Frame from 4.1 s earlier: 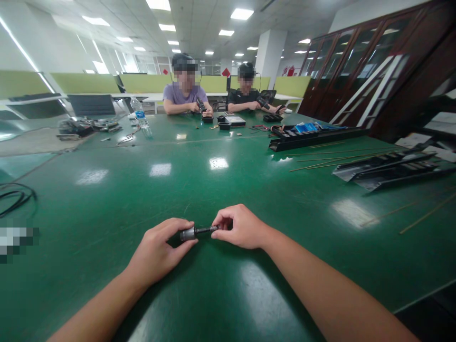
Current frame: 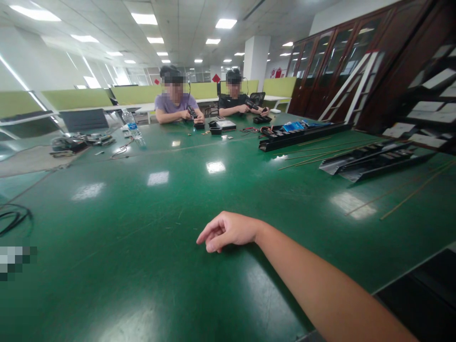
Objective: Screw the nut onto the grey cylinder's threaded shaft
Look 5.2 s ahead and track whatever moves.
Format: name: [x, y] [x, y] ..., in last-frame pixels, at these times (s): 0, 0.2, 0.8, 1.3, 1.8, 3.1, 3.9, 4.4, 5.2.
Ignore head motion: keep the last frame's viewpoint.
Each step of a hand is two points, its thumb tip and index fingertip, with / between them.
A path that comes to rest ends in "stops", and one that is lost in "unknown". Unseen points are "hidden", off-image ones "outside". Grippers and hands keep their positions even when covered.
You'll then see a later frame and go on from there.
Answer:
grey cylinder with threaded shaft and nut: hidden hidden hidden [186, 233] [191, 238] [190, 244] [193, 246] [192, 246] [190, 243]
right hand: [208, 254]/[197, 246] [208, 255]/[198, 246] [208, 249]/[203, 240] [211, 242]/[207, 231] [214, 246]/[205, 233] [201, 248]/[199, 244] [208, 251]/[208, 244] [208, 250]/[210, 244] [211, 244]/[212, 239]

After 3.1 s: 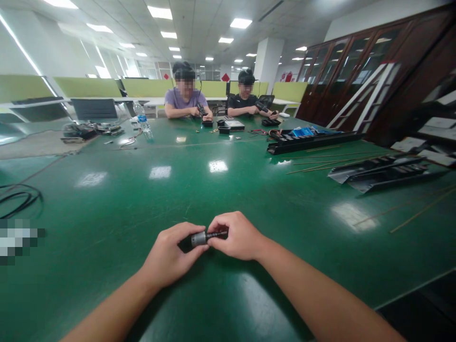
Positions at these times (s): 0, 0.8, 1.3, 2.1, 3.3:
right hand: [211, 243]/[209, 240] [218, 247]/[218, 241] [218, 247]/[219, 240] [221, 241]/[222, 236] [222, 238]/[225, 234]

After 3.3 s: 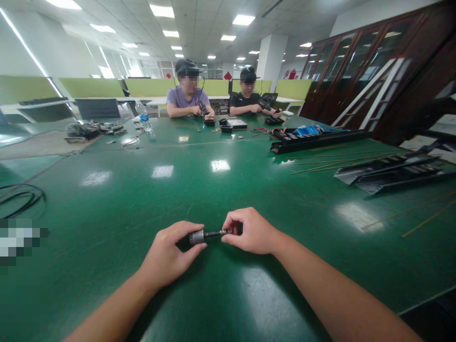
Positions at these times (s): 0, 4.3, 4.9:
right hand: [224, 241]/[226, 236] [236, 271]/[215, 244] [235, 271]/[215, 244]

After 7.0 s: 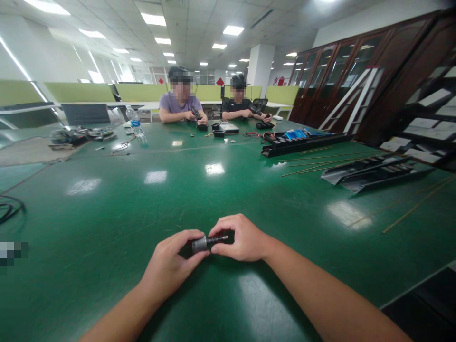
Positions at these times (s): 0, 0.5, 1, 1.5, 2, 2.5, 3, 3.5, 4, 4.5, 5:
grey cylinder with threaded shaft and nut: [201, 245] [202, 246] [201, 246] [200, 245] [199, 244] [197, 244] [197, 242] [195, 241] [194, 239] stops
left hand: [204, 251]/[203, 237] [205, 253]/[204, 239] [205, 252]/[204, 238] [204, 252]/[202, 238] [203, 251]/[201, 238] [201, 251]/[200, 236] [200, 249]/[199, 235] [199, 248]/[198, 234] [198, 247]/[196, 233] stops
right hand: [213, 251]/[209, 241] [212, 250]/[210, 245] [212, 250]/[211, 245] [212, 250]/[211, 245] [212, 248]/[212, 244] [213, 247]/[212, 243] [214, 245]/[213, 242] [214, 243]/[213, 240] [216, 241]/[215, 239] stops

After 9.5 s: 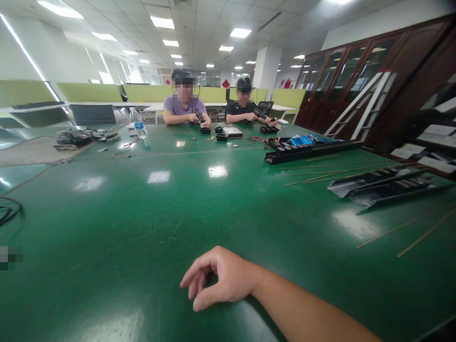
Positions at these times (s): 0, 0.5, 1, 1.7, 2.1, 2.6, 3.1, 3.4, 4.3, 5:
grey cylinder with threaded shaft and nut: hidden hidden [155, 256] [201, 247] [203, 250] [203, 251] stops
right hand: [195, 332]/[180, 291] [196, 319]/[185, 292] [217, 255]/[209, 239] [216, 259]/[211, 240] [214, 259]/[210, 250] [214, 257]/[211, 251] stops

